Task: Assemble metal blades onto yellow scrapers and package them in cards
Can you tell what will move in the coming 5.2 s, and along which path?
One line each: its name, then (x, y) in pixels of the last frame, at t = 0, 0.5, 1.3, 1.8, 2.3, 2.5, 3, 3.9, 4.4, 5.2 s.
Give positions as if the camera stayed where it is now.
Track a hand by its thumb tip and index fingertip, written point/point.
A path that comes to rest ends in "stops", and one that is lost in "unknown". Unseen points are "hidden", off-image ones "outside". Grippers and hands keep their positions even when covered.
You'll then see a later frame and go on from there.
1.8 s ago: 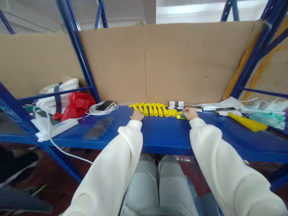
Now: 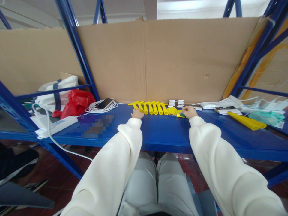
yellow scraper handle: (135, 107) (135, 107) (135, 107) (136, 107) (138, 106) (139, 106) (138, 95) (162, 108) (158, 112) (161, 114)
left hand: (142, 113)/(142, 110) (142, 113)/(142, 110) (142, 112)/(142, 110) (138, 111)/(136, 108) unknown
right hand: (183, 110)/(180, 110) (182, 111)/(180, 111) (182, 111)/(179, 111) (182, 111)/(179, 111) (182, 111)/(179, 111) (182, 111)/(179, 111) (182, 111)/(179, 111) (167, 103)/(164, 105) (189, 110)/(188, 108) (180, 112)/(181, 115)

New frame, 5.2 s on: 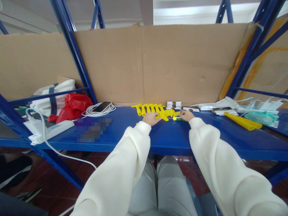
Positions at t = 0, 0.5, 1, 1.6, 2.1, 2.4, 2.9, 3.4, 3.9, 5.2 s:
metal scraper blade: hidden hidden hidden (187, 112) (185, 97) (160, 102) (163, 111) stops
right hand: (178, 114)/(179, 117) (184, 113)/(186, 114) (182, 114)/(185, 115) (183, 114)/(186, 114) (185, 102)/(186, 105) (164, 105)/(167, 107) (161, 114)/(166, 115) (161, 117)/(167, 117) (165, 119)/(164, 117) (162, 111)/(165, 110)

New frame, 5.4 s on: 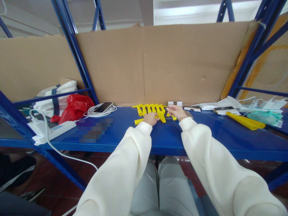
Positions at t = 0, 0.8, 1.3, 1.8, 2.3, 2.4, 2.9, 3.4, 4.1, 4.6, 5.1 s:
left hand: (157, 118)/(157, 116) (159, 119)/(160, 116) (159, 119)/(160, 116) (158, 117)/(157, 115) (156, 115)/(156, 114) (156, 115)/(156, 114) (157, 115)/(158, 114) (158, 116)/(158, 114) (158, 117)/(162, 114) stops
right hand: (163, 109)/(167, 109) (163, 109)/(168, 110) (163, 108)/(168, 110) (172, 107)/(174, 106) (161, 116)/(166, 116) (161, 116)/(167, 116) (160, 115)/(165, 118) (161, 117)/(168, 117) stops

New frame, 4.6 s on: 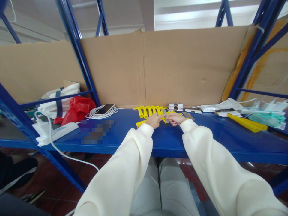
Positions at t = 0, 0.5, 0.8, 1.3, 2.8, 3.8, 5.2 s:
right hand: (162, 118)/(169, 117) (163, 120)/(168, 117) (162, 119)/(168, 118) (161, 118)/(168, 118) (176, 114)/(174, 115) (175, 116)/(175, 114) (174, 111)/(173, 109)

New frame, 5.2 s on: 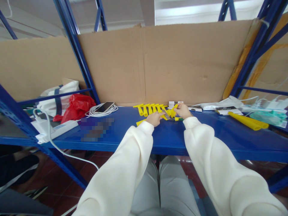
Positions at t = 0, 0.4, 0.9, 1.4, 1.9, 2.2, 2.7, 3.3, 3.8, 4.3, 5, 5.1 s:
yellow blade clamp plate: (175, 108) (172, 109) (173, 104) (167, 112) (165, 115) (165, 115) (166, 115) (166, 116) (166, 116) stops
right hand: (174, 109)/(173, 107) (173, 112)/(172, 113) (173, 107)/(173, 109) (166, 112)/(171, 113) (166, 114)/(169, 115) (165, 115)/(169, 116) (164, 115)/(169, 114) (182, 114)/(181, 116) (177, 116)/(177, 118) (180, 108)/(177, 107) (181, 116)/(179, 117) (181, 116)/(178, 117)

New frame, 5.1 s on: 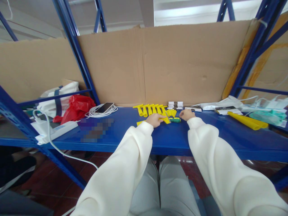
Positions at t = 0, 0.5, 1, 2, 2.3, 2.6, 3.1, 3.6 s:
yellow scraper handle: (160, 119) (160, 120) (160, 120) (162, 120) (161, 118) (160, 117) (157, 115) (154, 111)
yellow blade clamp plate: (166, 119) (166, 119) (168, 120) (170, 119) (167, 116) (166, 115) (165, 111) (154, 99)
left hand: (162, 120)/(166, 117) (162, 120)/(166, 118) (164, 121)/(167, 119) (165, 120)/(168, 118) (163, 118)/(166, 116) (161, 116)/(165, 110) (159, 111)/(162, 108) (157, 102)/(157, 104)
right hand: (181, 116)/(178, 117) (179, 116)/(177, 116) (167, 114)/(167, 115) (168, 111)/(170, 108) (164, 115)/(165, 110) (164, 115)/(163, 111) (167, 107)/(168, 107) (171, 121)/(172, 119)

